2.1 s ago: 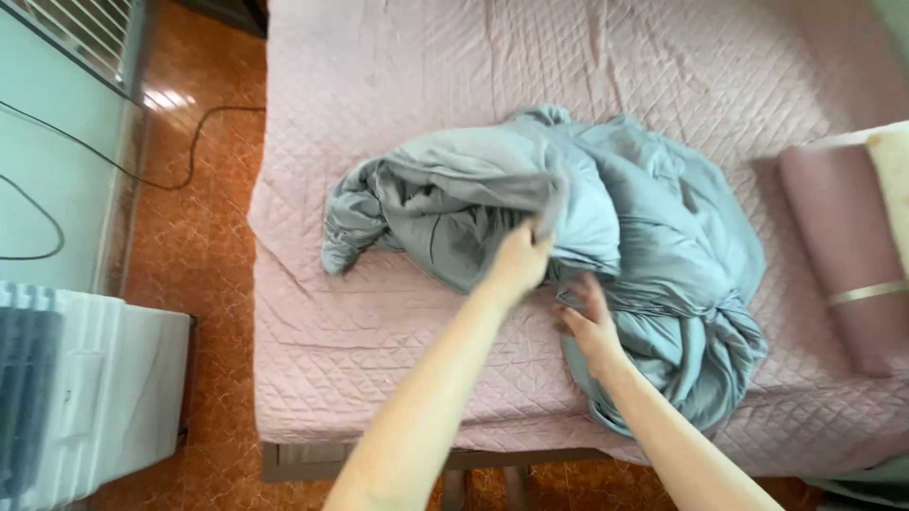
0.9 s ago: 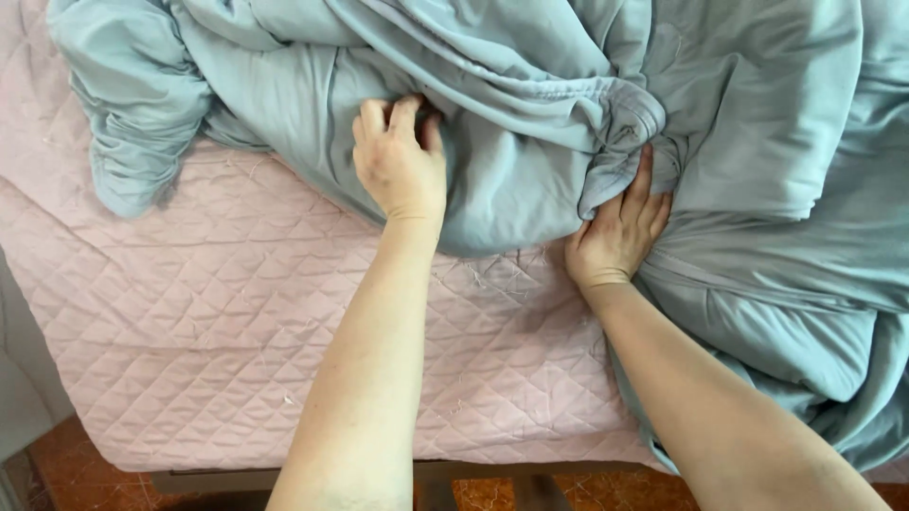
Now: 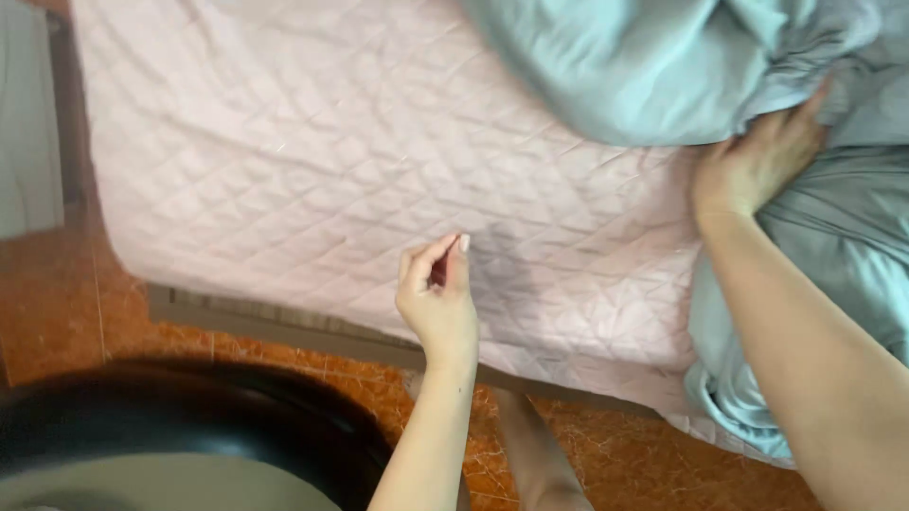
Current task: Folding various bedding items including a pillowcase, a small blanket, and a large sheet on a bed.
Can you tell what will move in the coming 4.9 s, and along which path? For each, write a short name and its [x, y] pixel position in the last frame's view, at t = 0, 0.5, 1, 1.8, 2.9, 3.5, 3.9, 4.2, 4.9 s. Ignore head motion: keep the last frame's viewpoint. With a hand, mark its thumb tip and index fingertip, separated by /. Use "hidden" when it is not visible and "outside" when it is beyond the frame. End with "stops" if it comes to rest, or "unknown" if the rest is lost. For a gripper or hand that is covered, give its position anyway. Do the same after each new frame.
gray-blue blanket: [724, 85] [724, 85] [724, 85] [724, 85] [764, 81] [748, 86] [718, 108] [667, 126] [683, 124]
left hand: [463, 241]/[459, 237] [333, 384]/[331, 382] [340, 395]/[342, 384] [309, 396]/[330, 402] [643, 254]/[620, 237] [261, 128]/[242, 103] [586, 323]/[580, 284] [455, 327]/[457, 291] [642, 327]/[634, 280]
right hand: [733, 136]/[795, 82] [368, 322]/[341, 290] [356, 316]/[326, 267] [358, 334]/[332, 277] [764, 307]/[755, 281] outside [581, 378]/[574, 332] [838, 353]/[815, 338] [568, 429]/[528, 368]

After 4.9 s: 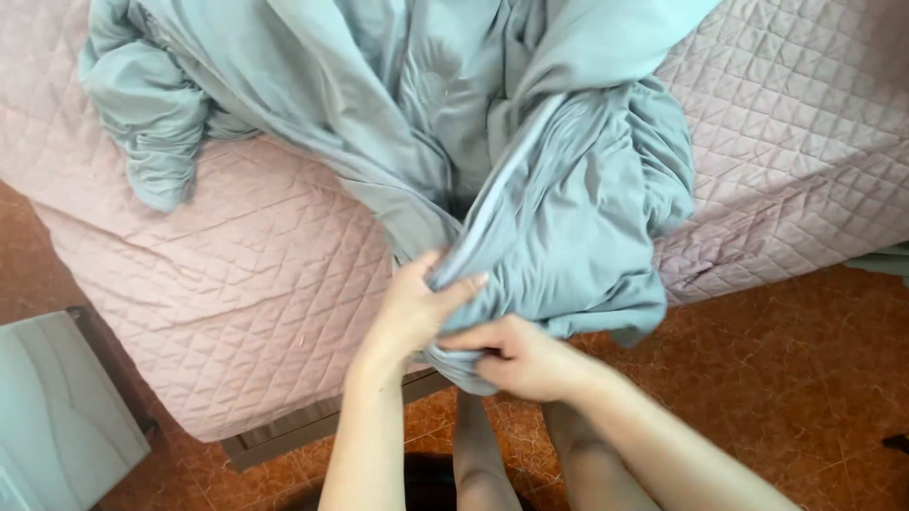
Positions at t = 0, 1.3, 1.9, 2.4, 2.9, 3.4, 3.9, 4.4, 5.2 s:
gray-blue blanket: [454, 142] [477, 173] [472, 178] [465, 185] [453, 191] [432, 130] hidden hidden hidden
left hand: [481, 279]/[469, 254] [542, 375]/[531, 358] [388, 297]/[401, 285] [429, 323]/[442, 310] [363, 315]/[417, 287] [538, 366]/[525, 318] [347, 377]/[388, 301] unknown
right hand: [488, 366]/[441, 345] [587, 185]/[585, 176] [465, 366]/[445, 342] [476, 291]/[473, 273] [458, 329]/[450, 290] [585, 286]/[578, 262] unknown

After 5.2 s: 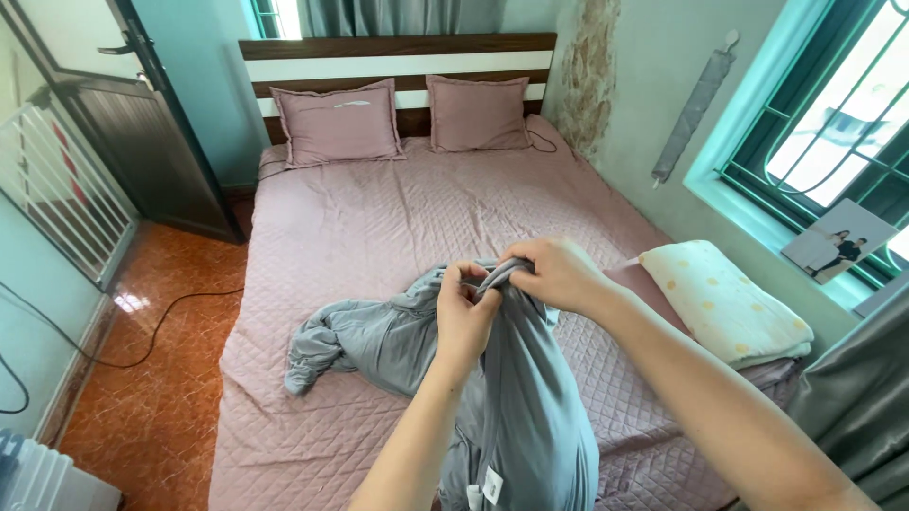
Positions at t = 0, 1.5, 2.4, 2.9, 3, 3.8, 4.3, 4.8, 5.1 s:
gray-blue blanket: [483, 369] [475, 314] [478, 331] [487, 329] [486, 325] [425, 333] [445, 339] [465, 340] [464, 337]
left hand: [496, 292]/[487, 276] [544, 337]/[535, 327] [528, 371]/[537, 358] [559, 374]/[546, 372] [529, 351]/[515, 347] [475, 362]/[463, 355] [504, 418]/[498, 410] [556, 441]/[557, 434] [537, 430]/[542, 411]
right hand: [515, 276]/[504, 266] [596, 214]/[583, 204] [601, 212]/[590, 202] [622, 209]/[616, 202] [643, 215]/[639, 206] [488, 317]/[479, 305] [549, 283]/[543, 272] [591, 291]/[579, 278] [578, 292]/[568, 278]

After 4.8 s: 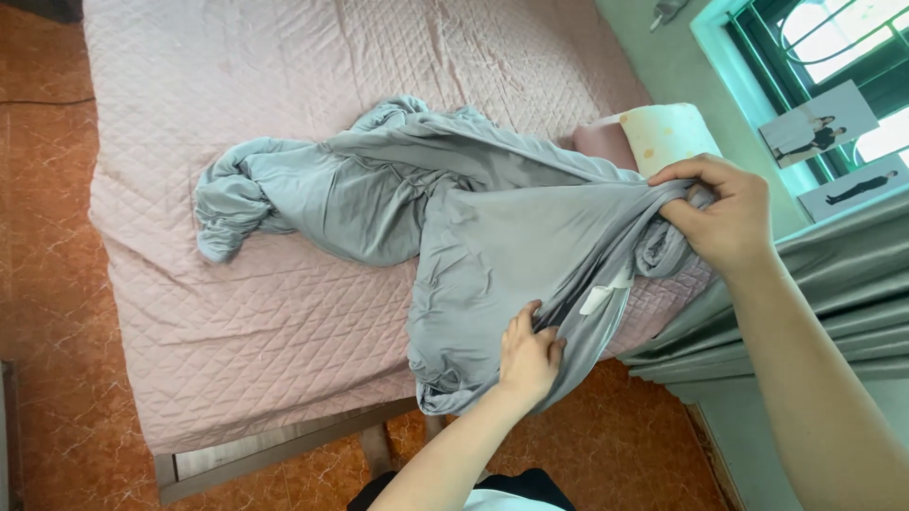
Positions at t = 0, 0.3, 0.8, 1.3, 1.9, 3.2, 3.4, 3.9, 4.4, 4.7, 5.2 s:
gray-blue blanket: [469, 234] [469, 232] [464, 231] [473, 222] [441, 186] [384, 233] [380, 236] [357, 255] [370, 242] [388, 233] [400, 241]
left hand: [560, 345]/[559, 336] [538, 332]/[544, 312] [551, 326]/[551, 312] [299, 67]/[289, 60] [190, 140]/[188, 107] [406, 303]/[388, 280] [360, 320]/[344, 309] [446, 338]/[445, 321] [368, 302]/[329, 305] [344, 340]/[334, 343] [253, 377]/[244, 354]
right hand: [667, 201]/[658, 181] [657, 204]/[650, 183] [639, 194]/[633, 177] [651, 107]/[656, 86] [606, 2]/outside [501, 155]/[491, 153] [522, 125]/[510, 121] [468, 113]/[454, 101] [481, 125]/[469, 104] [531, 67]/[517, 44] [591, 87]/[587, 77]

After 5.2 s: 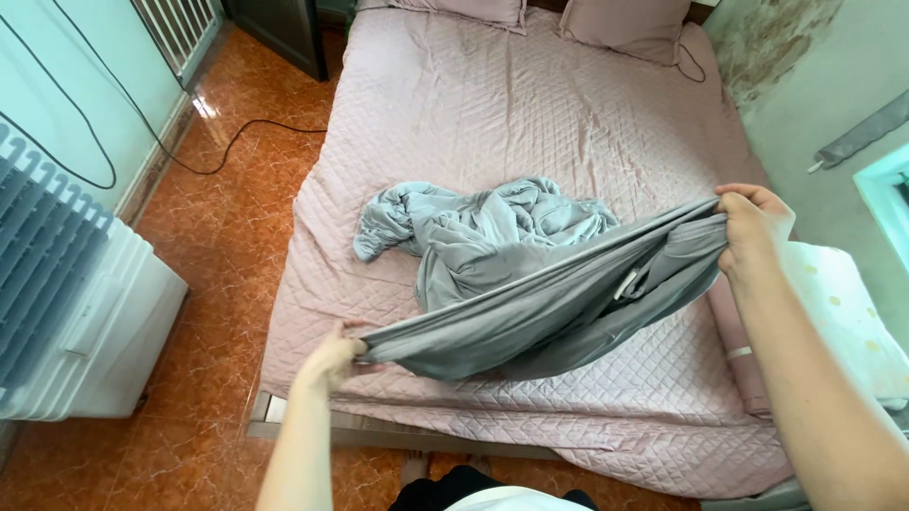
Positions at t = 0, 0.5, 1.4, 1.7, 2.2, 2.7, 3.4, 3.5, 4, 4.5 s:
gray-blue blanket: [518, 277] [517, 276] [550, 277] [541, 282] [534, 278] [530, 271] [565, 273] [571, 272] [554, 267] [531, 277]
left hand: [370, 346]/[368, 327] [314, 271]/[328, 259] [350, 193]/[368, 189] [335, 230]/[325, 240] [421, 317]/[420, 259] [436, 221]/[446, 229] [520, 240]/[521, 223] [559, 264]/[567, 221] [505, 246]/[497, 239] [420, 320]/[424, 271]
right hand: [723, 197]/[720, 188] [699, 210]/[699, 201] [737, 228]/[735, 212] [751, 236]/[752, 224] [741, 209]/[744, 198] [691, 226]/[685, 215] [643, 283]/[630, 273] [634, 276]/[633, 271] [654, 285]/[660, 264] [703, 377]/[686, 350]

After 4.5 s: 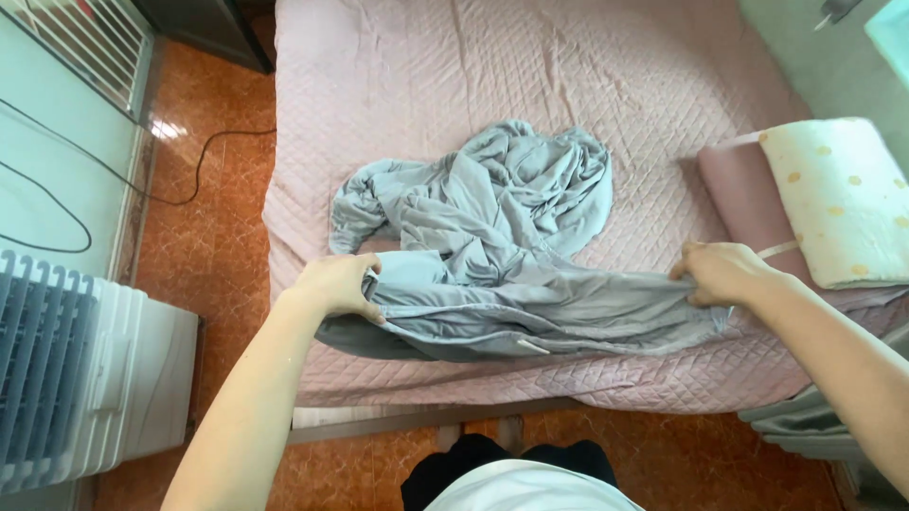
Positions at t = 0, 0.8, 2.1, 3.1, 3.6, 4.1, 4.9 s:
gray-blue blanket: [490, 248] [491, 222] [494, 259] outside [562, 214] [517, 209] [516, 184]
left hand: [379, 324]/[376, 271] [438, 212]/[426, 210] [380, 373]/[375, 364] unknown
right hand: [696, 309]/[676, 283] [495, 301]/[489, 281] [613, 379]/[609, 372] unknown

